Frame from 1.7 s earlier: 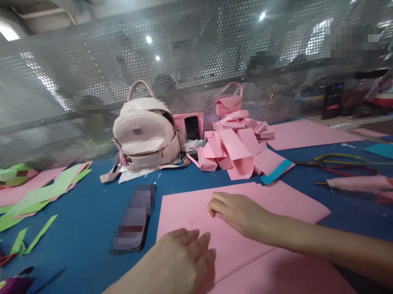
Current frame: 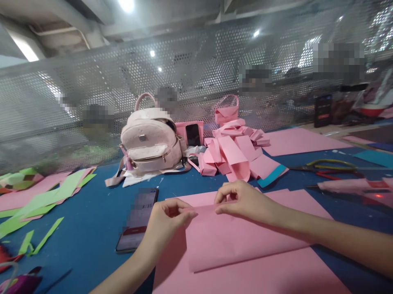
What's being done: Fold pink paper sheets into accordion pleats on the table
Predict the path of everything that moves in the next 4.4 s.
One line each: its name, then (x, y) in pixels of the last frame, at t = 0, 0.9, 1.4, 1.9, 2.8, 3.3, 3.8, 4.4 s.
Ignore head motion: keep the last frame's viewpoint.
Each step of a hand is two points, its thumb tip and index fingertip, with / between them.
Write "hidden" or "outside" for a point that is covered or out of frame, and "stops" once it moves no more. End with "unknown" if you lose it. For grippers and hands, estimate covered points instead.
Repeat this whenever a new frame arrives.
folded pink paper sheet: (252, 231) (249, 223) (248, 228) (248, 228) (248, 227) (249, 228) (249, 228) (258, 226)
left hand: (198, 211)/(194, 214) (193, 213)/(199, 223) (191, 218)/(196, 221) (203, 244)/(212, 233) (214, 275)/(234, 258) (204, 268)/(203, 272) (214, 276)/(218, 259) (243, 264)/(273, 251)
right hand: (216, 209)/(217, 210) (220, 205)/(218, 211) (220, 209)/(216, 210) (218, 210)/(214, 219) (219, 212)/(216, 219) (219, 213)/(217, 220) (220, 213)/(216, 220) (228, 214)/(225, 221)

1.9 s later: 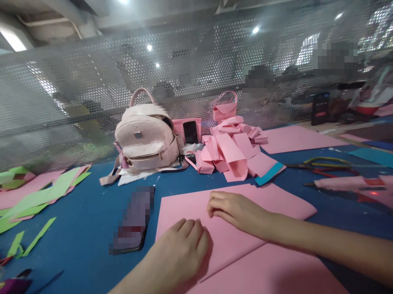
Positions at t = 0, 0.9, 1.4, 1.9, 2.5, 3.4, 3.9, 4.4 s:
folded pink paper sheet: (246, 227) (246, 227) (247, 228) (246, 227) (256, 225) (262, 243) (258, 247) (258, 247)
left hand: (199, 244)/(209, 233) (211, 276)/(231, 259) (200, 269)/(199, 273) (210, 278)/(215, 259) (240, 265)/(271, 251) (304, 261)/(310, 239) unknown
right hand: (215, 209)/(212, 219) (216, 211)/(213, 218) (217, 212)/(214, 219) (217, 212)/(213, 219) (225, 213)/(222, 220) (245, 223)/(228, 233) (236, 229)/(223, 234) (238, 228)/(224, 236)

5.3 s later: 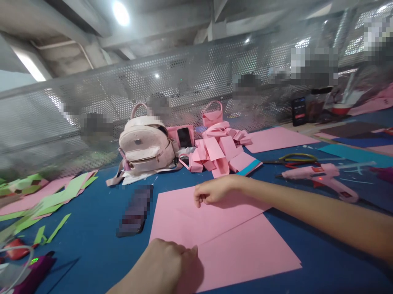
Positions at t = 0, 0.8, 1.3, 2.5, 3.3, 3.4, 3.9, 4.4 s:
folded pink paper sheet: (220, 214) (223, 211) (214, 206) (191, 218) (185, 209) (186, 209) (200, 218) (201, 234)
left hand: (188, 260)/(188, 268) (197, 209)/(191, 202) (191, 192)/(192, 197) (183, 193)/(189, 194) (178, 187)/(183, 189) (180, 188)/(184, 190) (192, 197)/(180, 210) (201, 211)/(184, 222)
right hand: (209, 202)/(200, 210) (214, 207)/(212, 191) (206, 189)/(205, 193) (201, 188)/(199, 189) (206, 181)/(203, 174) (206, 181)/(203, 174) (211, 170)/(205, 164) (200, 209)/(202, 210)

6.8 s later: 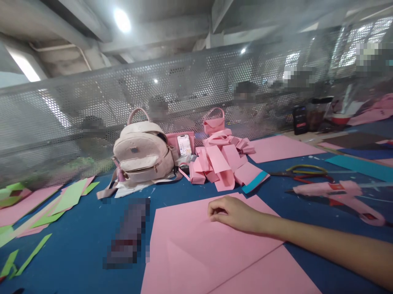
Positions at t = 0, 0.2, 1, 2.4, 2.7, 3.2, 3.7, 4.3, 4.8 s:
folded pink paper sheet: (221, 241) (221, 242) (221, 234) (232, 238) (230, 238) (221, 234) (222, 237) (224, 240) (223, 244)
right hand: (214, 217)/(216, 222) (215, 218)/(216, 223) (216, 206)/(218, 210) (209, 215)/(212, 218) (207, 215)/(210, 219) (201, 214)/(202, 216) (199, 215)/(200, 219) (200, 219)/(200, 223) (203, 222)/(201, 226)

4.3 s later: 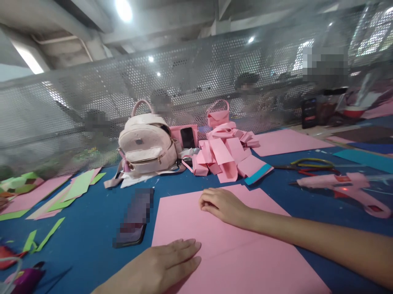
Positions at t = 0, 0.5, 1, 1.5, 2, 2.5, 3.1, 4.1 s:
folded pink paper sheet: (226, 225) (225, 229) (227, 226) (229, 230) (228, 229) (229, 224) (224, 216) (224, 225)
left hand: (183, 278)/(205, 258) (183, 285)/(204, 264) (242, 264)/(258, 248) (274, 260)/(290, 238) (294, 246)/(311, 235) (219, 236)/(228, 231) (201, 228)/(202, 211) (201, 206)/(198, 206)
right hand: (203, 206)/(203, 210) (206, 209)/(204, 213) (207, 212)/(206, 216) (205, 213)/(206, 216) (205, 214)/(205, 217) (206, 206)/(205, 211) (212, 230)/(200, 206) (286, 208)/(271, 200)

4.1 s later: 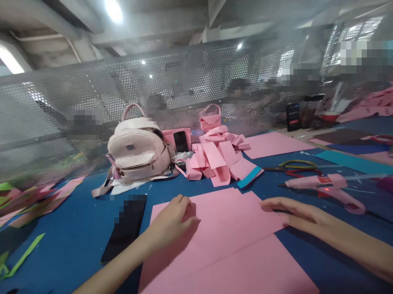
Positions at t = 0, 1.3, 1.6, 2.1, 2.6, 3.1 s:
folded pink paper sheet: (218, 233) (207, 257) (201, 247) (209, 240) (202, 226) (204, 230)
left hand: (195, 214)/(191, 214) (218, 232)/(208, 218) (204, 198)/(194, 196) (188, 196)/(182, 192) (187, 194)/(179, 209) (188, 196)/(179, 212)
right hand: (276, 212)/(262, 204) (250, 211)/(249, 205) (237, 195)/(229, 187) (205, 206)/(197, 193) (205, 201)/(197, 189) (204, 205)/(198, 197)

